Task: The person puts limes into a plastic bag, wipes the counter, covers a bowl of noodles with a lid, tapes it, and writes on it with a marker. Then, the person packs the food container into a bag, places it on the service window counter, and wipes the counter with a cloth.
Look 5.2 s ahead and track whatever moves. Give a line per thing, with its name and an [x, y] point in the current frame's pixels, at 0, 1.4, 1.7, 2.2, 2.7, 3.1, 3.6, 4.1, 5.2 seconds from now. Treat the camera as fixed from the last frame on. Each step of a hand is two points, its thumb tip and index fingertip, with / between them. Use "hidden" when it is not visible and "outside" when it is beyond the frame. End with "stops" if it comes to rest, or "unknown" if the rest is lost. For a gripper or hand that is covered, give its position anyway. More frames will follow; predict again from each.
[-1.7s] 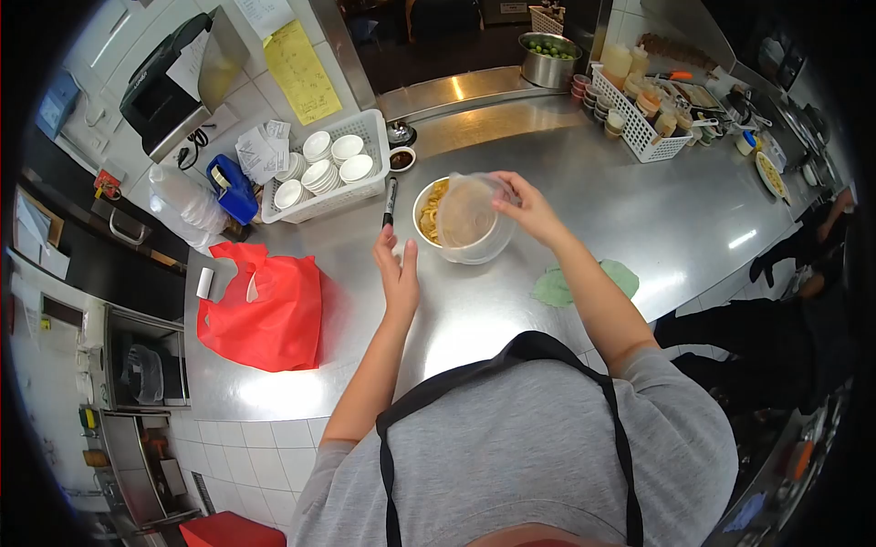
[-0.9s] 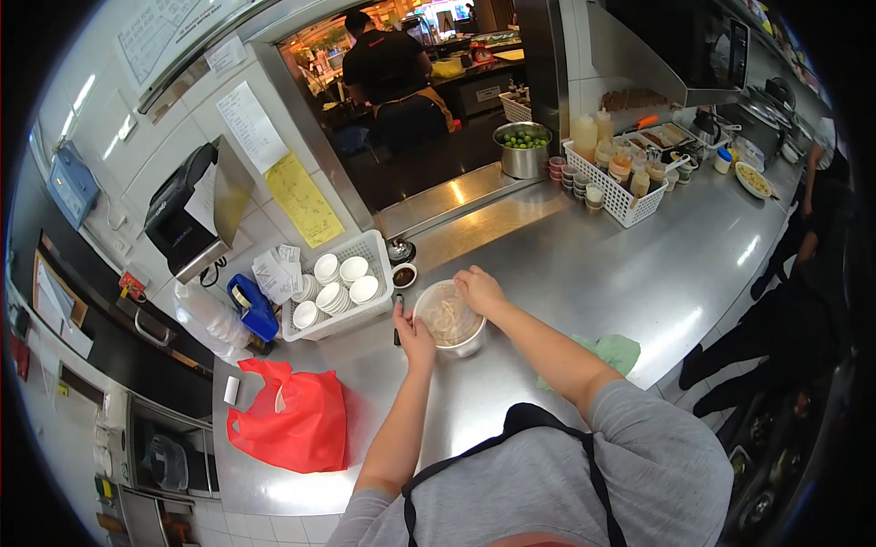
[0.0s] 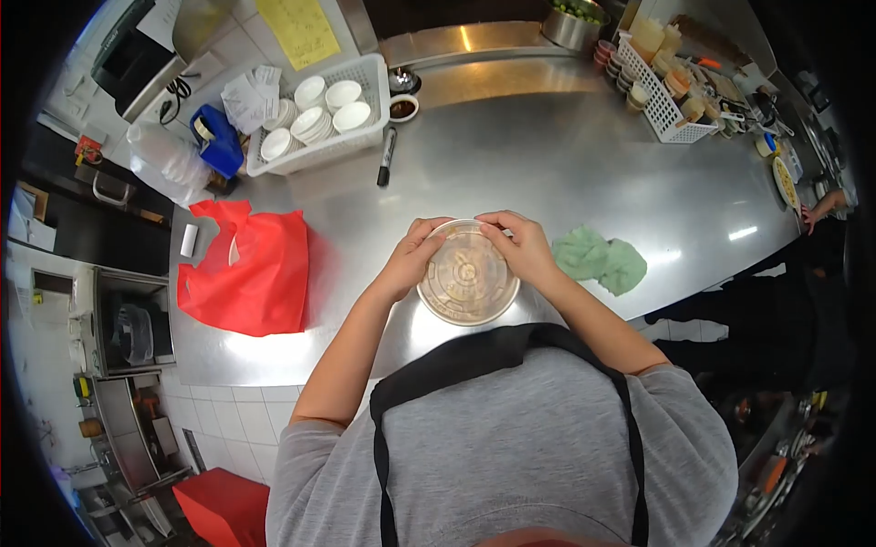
white paper bowl of noodles: [468, 275] [477, 301] [475, 301] [475, 298] [391, 255] [356, 249] [356, 249] [356, 249] [386, 249]
clear round plastic lid: [468, 272] [477, 299] [473, 298] [474, 296] [387, 252] [361, 228] [361, 228] [361, 228] [390, 244]
left hand: [441, 236]/[451, 224] [438, 268]/[442, 255] [439, 269]/[445, 258] [445, 262]/[449, 255] [339, 214]/[325, 195] [180, 175]/[187, 172] [193, 158]/[212, 153] [216, 149]/[214, 156] [370, 223]/[378, 217]
right hand: [484, 227]/[481, 219] [492, 252]/[482, 243] [485, 250]/[472, 241] [478, 249]/[470, 244] [401, 194]/[375, 178] [208, 150]/[218, 122] [171, 189]/[175, 160] [216, 223]/[214, 196] [430, 269]/[432, 247]

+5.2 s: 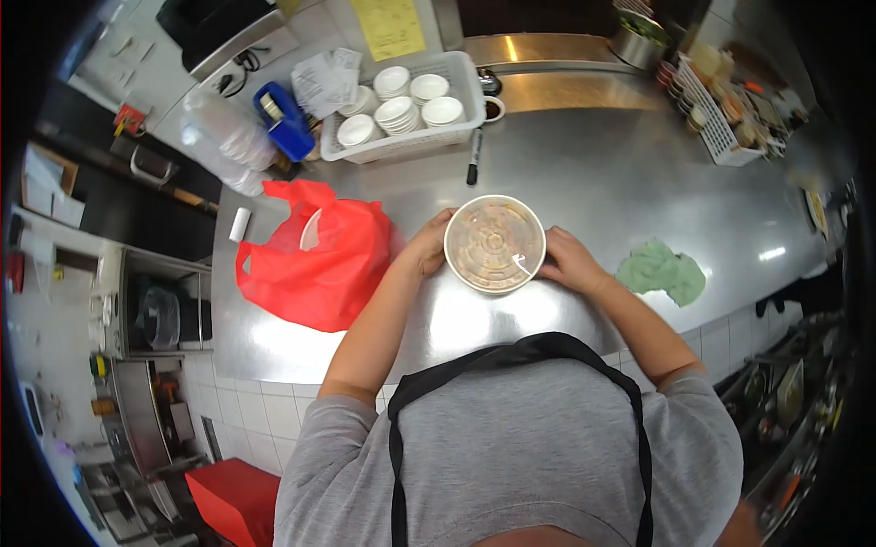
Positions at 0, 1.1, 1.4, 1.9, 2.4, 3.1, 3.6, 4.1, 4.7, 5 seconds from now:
white paper bowl of noodles: [494, 248] [510, 266] stops
clear round plastic lid: [494, 243] [510, 262] stops
silver and black marker: [475, 156] [549, 270] [594, 248] [534, 203] [525, 215] [539, 209] [539, 209] [544, 206] [547, 204] [541, 233]
black marker cap: [472, 175] [501, 299] [501, 330] [467, 290] [474, 295] [483, 302] [483, 303] [483, 303] [483, 302] [480, 294]
left hand: [467, 220]/[471, 215] [516, 313]/[502, 290] [504, 349]/[501, 357] [477, 306]/[470, 281] unknown
right hand: [532, 271]/[534, 249] [513, 302]/[506, 294] [578, 258]/[563, 279] [506, 210]/[514, 222] [498, 237]/[506, 242] [514, 225]/[520, 232] [517, 226]/[528, 233] [525, 223]/[533, 229] [528, 221]/[538, 227] [509, 257]/[517, 267]

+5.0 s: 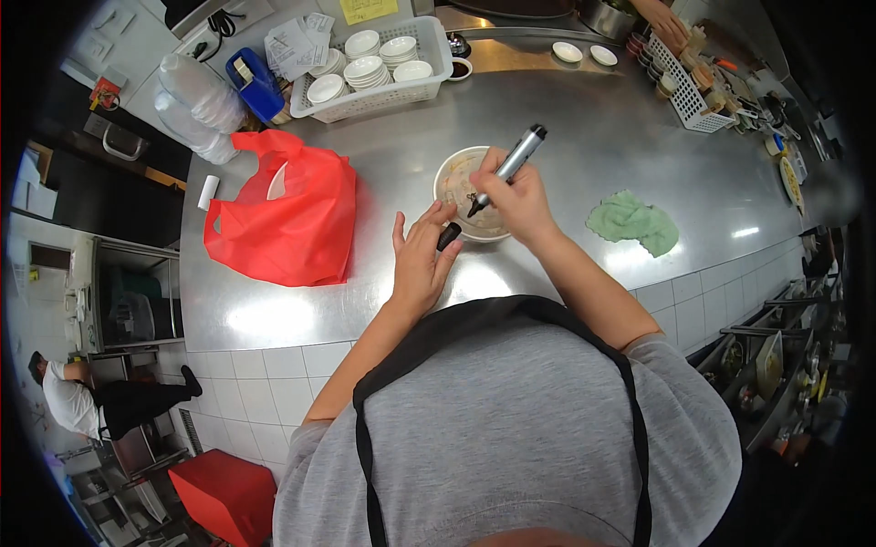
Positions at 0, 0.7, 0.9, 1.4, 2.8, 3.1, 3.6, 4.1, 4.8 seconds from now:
white paper bowl of noodles: [475, 198] [475, 198] [475, 198] [492, 192] [476, 184] [479, 177] [443, 190] [438, 203] [451, 203]
clear round plastic lid: [475, 194] [475, 194] [475, 194] [490, 188] [474, 179] [475, 174] [429, 184] [421, 201] [434, 201]
silver and black marker: [508, 168] [581, 142] [580, 175] stops
black marker cap: [448, 235] [584, 174] [580, 199] stops
red carrier bag: [285, 213] [285, 213] [285, 213] [306, 210] [293, 212] stops
green cloth: [632, 223] [632, 223] [632, 223] [632, 223] [632, 223] [632, 223] [670, 201] stops
left hand: [462, 242]/[453, 224] [464, 240]/[449, 179] [356, 221]/[334, 187] [322, 250]/[284, 236] [463, 148]/[443, 119] [456, 146]/[440, 121] [412, 154]/[392, 157] [411, 182]/[396, 193] [427, 180]/[414, 197]
right hand: [475, 177]/[484, 188] [562, 141]/[591, 158] [550, 166]/[557, 141] [499, 241]/[523, 204] [479, 136]/[483, 127] [584, 193]/[595, 176] [708, 186]/[705, 179] [712, 72]/[712, 70] [702, 81]/[698, 77]

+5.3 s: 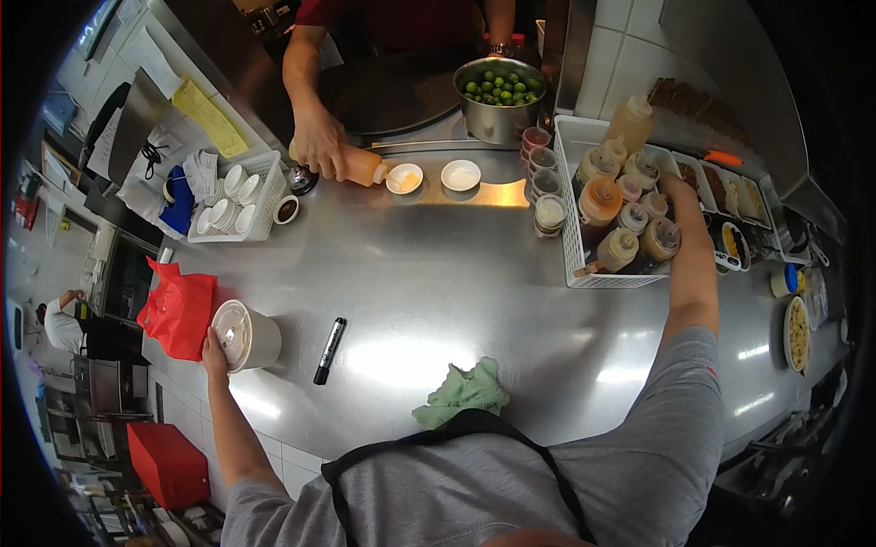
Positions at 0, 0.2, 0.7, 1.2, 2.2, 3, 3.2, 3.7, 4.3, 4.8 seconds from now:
right hand: [650, 180]/[658, 184] [658, 186]/[660, 186] [690, 161]/[692, 161] [736, 373]/[738, 367] [692, 178]/[697, 164] [701, 212]/[700, 215] [697, 222]/[693, 206] [721, 214]/[729, 209] [739, 272]/[740, 271] [682, 179]/[681, 177]

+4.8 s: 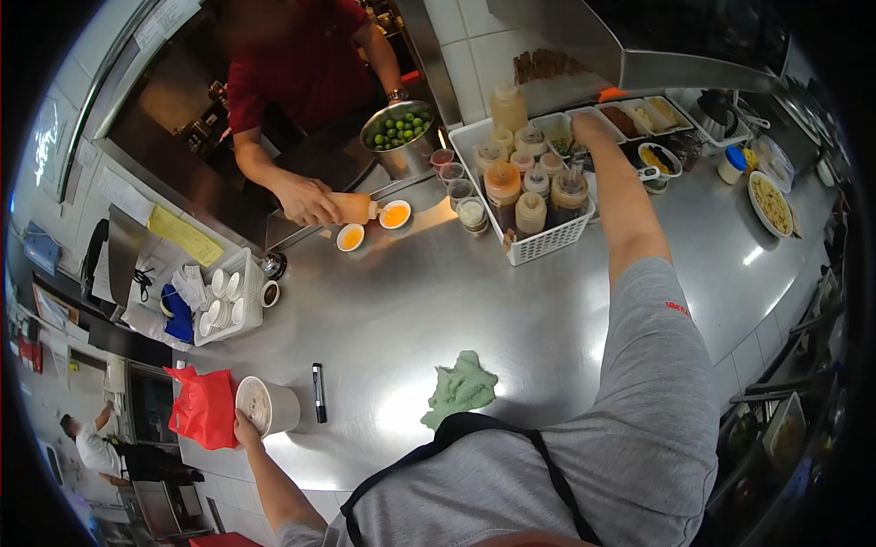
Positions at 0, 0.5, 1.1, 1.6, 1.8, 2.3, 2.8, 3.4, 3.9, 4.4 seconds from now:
small metal spoon: hidden hidden [511, 90] [392, 183] [391, 206] [344, 236] [393, 211] [441, 116] hidden hidden
left hand: [234, 408]/[243, 412] [234, 406]/[243, 410] [237, 407]/[245, 412] [236, 408]/[247, 411] [236, 408]/[247, 410] [238, 408]/[248, 409] [239, 407]/[250, 407] [223, 416]/[227, 416] [236, 461]/[230, 463] [230, 485]/[218, 488]
right hand: [578, 130]/[578, 129] [604, 127]/[598, 130] [525, 83]/[518, 85] [413, 166]/[412, 170] [401, 190]/[400, 189] [355, 222]/[350, 216] [405, 197]/[401, 193] [468, 131]/[466, 125] [611, 106]/[621, 108] [631, 123]/[644, 109]

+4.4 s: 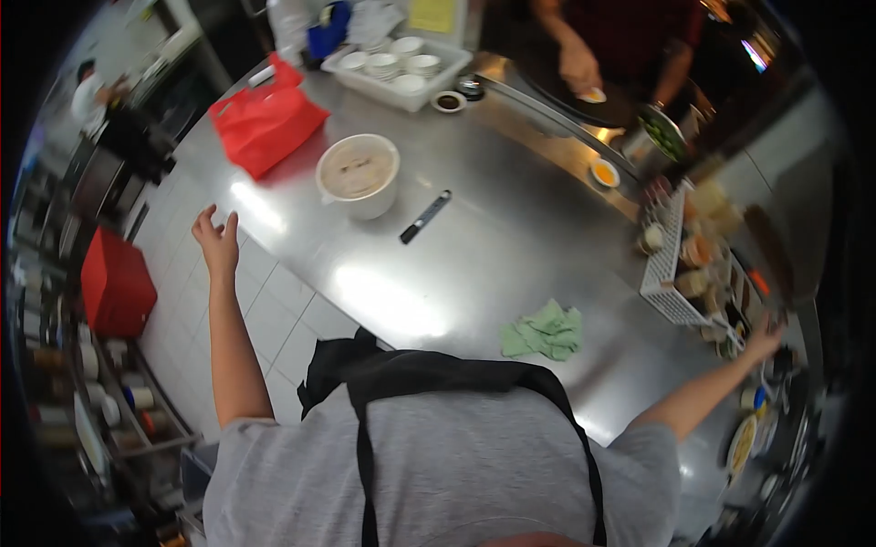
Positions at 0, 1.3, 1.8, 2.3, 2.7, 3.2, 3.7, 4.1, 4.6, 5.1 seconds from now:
white paper bowl of noodles: [360, 178] [360, 178] [360, 178] [360, 178] [360, 178] [353, 179] [242, 146] [259, 145] [260, 129] [262, 132]
clear round plastic lid: [357, 167] [357, 167] [357, 167] [357, 167] [357, 167] [351, 169] [241, 139] [255, 138] [256, 123] [258, 129]
red carrier bag: [266, 122] [253, 129] [243, 138] [233, 149] [229, 127] [218, 106] [238, 106] [209, 118] [180, 111] [180, 111]
white lidded food tub: hidden [281, 114] [275, 129] [246, 97] [269, 92] stops
left hand: [233, 214]/[213, 206] [204, 156]/[212, 152] [222, 139]/[227, 132] [227, 165]/[240, 143] [225, 163]/[236, 147] [252, 163]/[264, 142] [274, 147]/[294, 145] [224, 198]/[243, 176] [239, 113]/[243, 107] [241, 116]/[249, 112]
right hand: [764, 313]/[773, 315] [287, 127]/[305, 111] [288, 124]/[303, 136] [259, 91]/[259, 97] [342, 111]/[346, 113] [372, 181]/[376, 193] [258, 134]/[257, 144] [272, 132]/[272, 139] [289, 126]/[308, 116] [312, 67]/[323, 64]

